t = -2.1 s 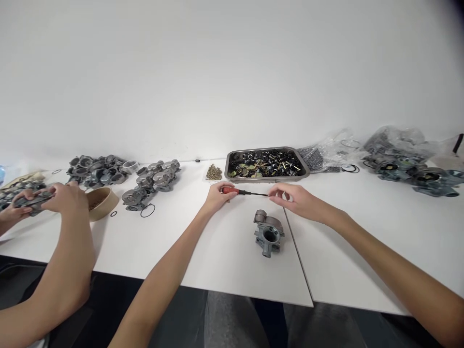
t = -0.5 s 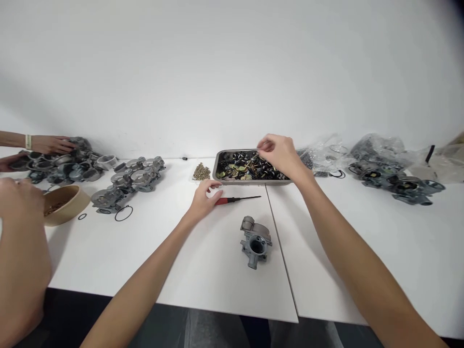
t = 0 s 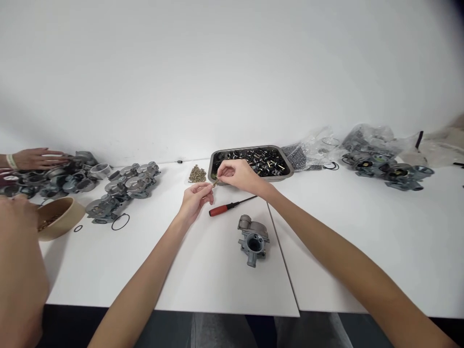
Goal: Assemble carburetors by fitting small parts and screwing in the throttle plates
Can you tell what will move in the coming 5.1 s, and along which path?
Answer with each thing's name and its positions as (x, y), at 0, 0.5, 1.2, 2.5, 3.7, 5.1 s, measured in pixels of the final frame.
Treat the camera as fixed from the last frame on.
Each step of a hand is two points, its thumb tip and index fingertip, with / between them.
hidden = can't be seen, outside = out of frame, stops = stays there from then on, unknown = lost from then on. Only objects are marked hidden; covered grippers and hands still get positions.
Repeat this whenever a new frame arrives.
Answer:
brass throttle shaft: (213, 185) (211, 184) (216, 188) (215, 187) (222, 195) (229, 242)
small black shaft collar: hidden hidden hidden (221, 191) (216, 188) (220, 237)
left hand: (214, 185)/(211, 185) (207, 185)/(204, 185) (210, 187)/(208, 186) (214, 185)/(210, 184) (221, 189)/(217, 186) (224, 237)/(215, 237)
right hand: (221, 178)/(220, 178) (227, 175)/(224, 175) (251, 176)/(248, 179) (216, 187)/(223, 194) (235, 196)/(238, 207) (246, 206)/(237, 221)

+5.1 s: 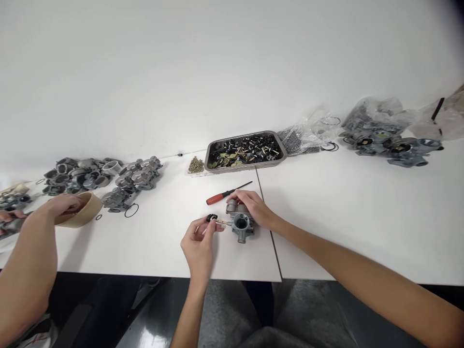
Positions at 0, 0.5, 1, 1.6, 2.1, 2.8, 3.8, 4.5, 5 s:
red-handled screwdriver: (226, 193) (226, 193) (227, 192) (158, 170) (159, 171) (159, 166) (209, 180) (214, 182) (202, 179)
brass throttle shaft: (220, 222) (239, 227) stops
small black shaft collar: (212, 218) (228, 227) stops
tiny brass screw: hidden hidden hidden hidden hidden (191, 166) (240, 193) (240, 194) (232, 190)
left hand: (215, 219)/(209, 219) (221, 228)/(224, 224) (221, 202)/(214, 196) (141, 161)/(145, 169) (145, 161)/(149, 169) (140, 158)/(146, 166) (196, 165)/(198, 174) (208, 172)/(204, 174) (190, 164)/(193, 174)
right hand: (235, 190)/(228, 205) (233, 193)/(226, 207) (234, 189)/(228, 204) (235, 189)/(231, 203) (234, 190)/(230, 203) (236, 188)/(234, 196) (237, 196)/(241, 197) (241, 196)/(245, 200) (240, 192)/(240, 184)

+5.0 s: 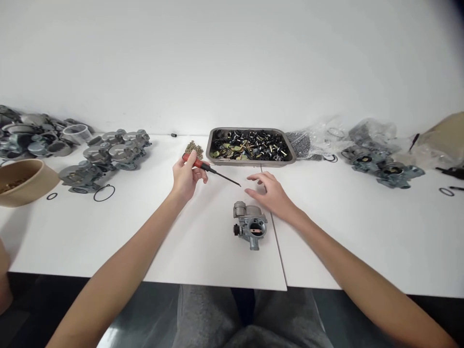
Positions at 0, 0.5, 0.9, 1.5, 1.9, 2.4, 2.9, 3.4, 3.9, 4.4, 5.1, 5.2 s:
red-handled screwdriver: (206, 167) (190, 160) (186, 157) (179, 154) (176, 153) (192, 159) (199, 163) stops
brass throttle plate: hidden hidden hidden (224, 147) (249, 189) (256, 211) (254, 222) (253, 222) (255, 215) (253, 197) (251, 182) (251, 184)
tiny brass screw: (241, 186) (229, 168) (223, 165) (213, 158) (209, 157) (224, 176) (230, 190) stops
left hand: (198, 147)/(196, 160) (176, 145)/(179, 158) (173, 141)/(176, 156) (165, 138)/(169, 152) (158, 141)/(163, 152) (176, 141)/(182, 153) (188, 139)/(192, 154) (190, 139)/(193, 155) (189, 141)/(193, 154) (188, 139)/(193, 150) (186, 139)/(193, 154) (188, 139)/(193, 155)
right hand: (247, 189)/(247, 180) (233, 143)/(231, 146) (216, 155)/(214, 155) (227, 150)/(226, 149) (252, 189)/(248, 188) (259, 214)/(250, 216) (260, 220)/(252, 227) (257, 226)/(245, 227) (260, 219)/(254, 224) (264, 215)/(251, 217) (251, 188)/(247, 188) (252, 189)/(245, 186)

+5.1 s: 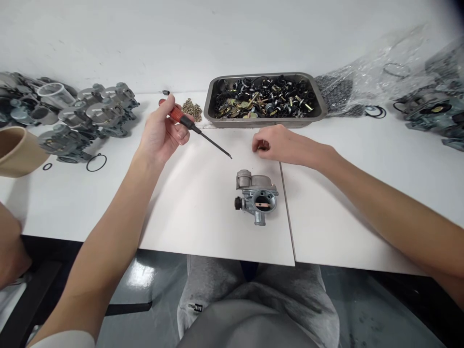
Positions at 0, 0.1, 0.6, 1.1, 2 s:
brass throttle plate: (260, 147) (260, 149) (260, 153) (260, 158) (262, 160)
right hand: (260, 155)/(255, 155) (261, 156)/(253, 154) (270, 224)/(230, 203) (266, 220)/(237, 213) (264, 161)/(266, 161)

